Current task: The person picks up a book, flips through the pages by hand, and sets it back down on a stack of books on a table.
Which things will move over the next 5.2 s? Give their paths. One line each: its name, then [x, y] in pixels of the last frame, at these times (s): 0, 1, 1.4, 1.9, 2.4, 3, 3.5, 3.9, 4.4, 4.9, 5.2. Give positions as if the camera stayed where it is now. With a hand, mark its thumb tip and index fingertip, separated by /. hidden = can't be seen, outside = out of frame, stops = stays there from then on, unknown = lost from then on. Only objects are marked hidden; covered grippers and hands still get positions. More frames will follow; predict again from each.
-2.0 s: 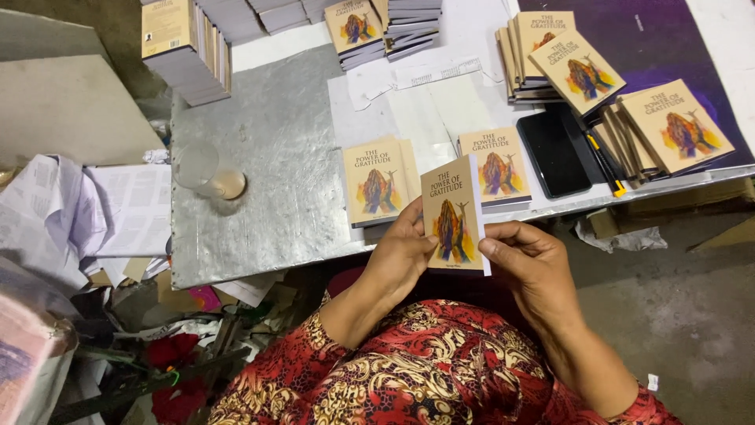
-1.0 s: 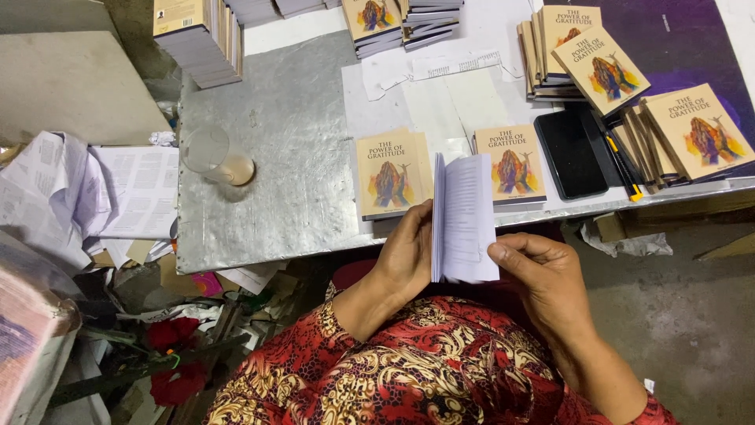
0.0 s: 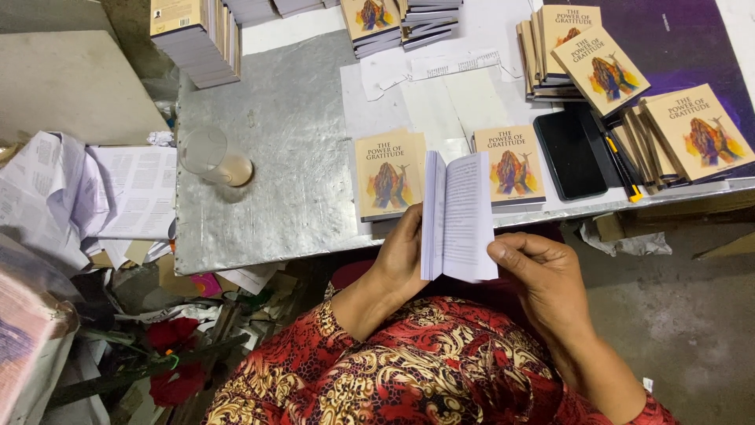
right hand: [491, 249]/[488, 246] [495, 249]/[490, 250] [495, 249]/[488, 250] [490, 253]/[484, 251] [492, 251]/[486, 251] [494, 251]/[487, 252] [490, 250]/[484, 253] [489, 250]/[482, 253] [490, 250]/[485, 254] [484, 253]/[482, 264] [484, 253]/[483, 264]

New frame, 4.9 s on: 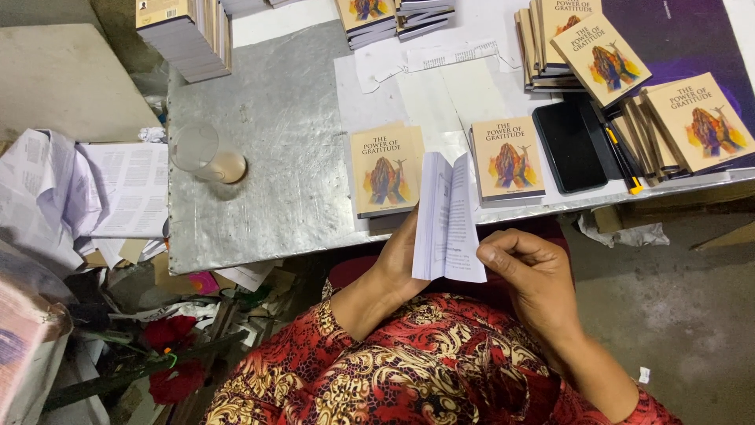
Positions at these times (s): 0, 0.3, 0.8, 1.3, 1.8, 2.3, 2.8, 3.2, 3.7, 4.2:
tan paperback book, The Power of Gratitude: [446, 217] [447, 217] [447, 217] [449, 217] [456, 212] [465, 236] [465, 243] stops
left hand: [432, 202]/[456, 202] [433, 203]/[458, 202] [436, 201]/[461, 200] [437, 200]/[464, 198] [448, 208]/[448, 185] [432, 207]/[450, 190] [428, 201]/[465, 200] [428, 201]/[460, 189] stops
right hand: [482, 248]/[479, 259] [482, 248]/[480, 259] [483, 246]/[482, 258] [483, 245]/[482, 259] [486, 241]/[484, 235] [502, 240]/[500, 227] stops

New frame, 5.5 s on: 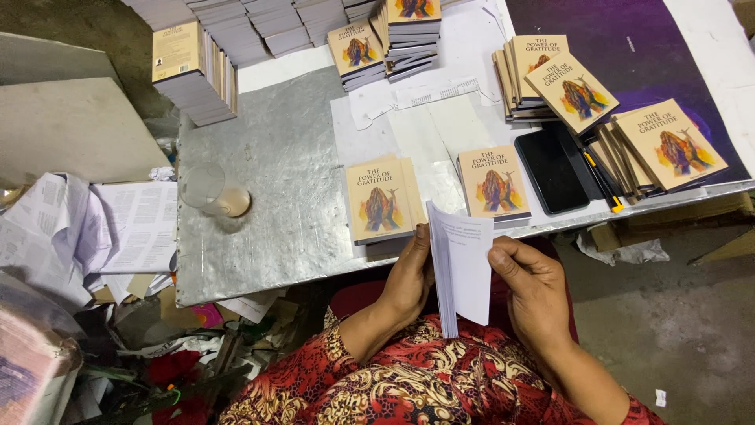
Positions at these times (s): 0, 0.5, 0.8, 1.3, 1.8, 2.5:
tan paperback book, The Power of Gratitude: [459, 267] [378, 203] stops
tan paperback book, The Power of Gratitude: [493, 182] [493, 182] [493, 182] [489, 191] [492, 197] [441, 253]
left hand: [421, 228]/[451, 218] [373, 205]/[344, 172] [400, 207]/[387, 172] [471, 206]/[451, 184] [458, 217]/[444, 186] [424, 232]/[435, 209]
right hand: [492, 255]/[487, 255] [506, 232]/[506, 216] [517, 224]/[526, 202] [505, 232]/[500, 217] [526, 233]/[537, 210] [463, 271]/[461, 259]

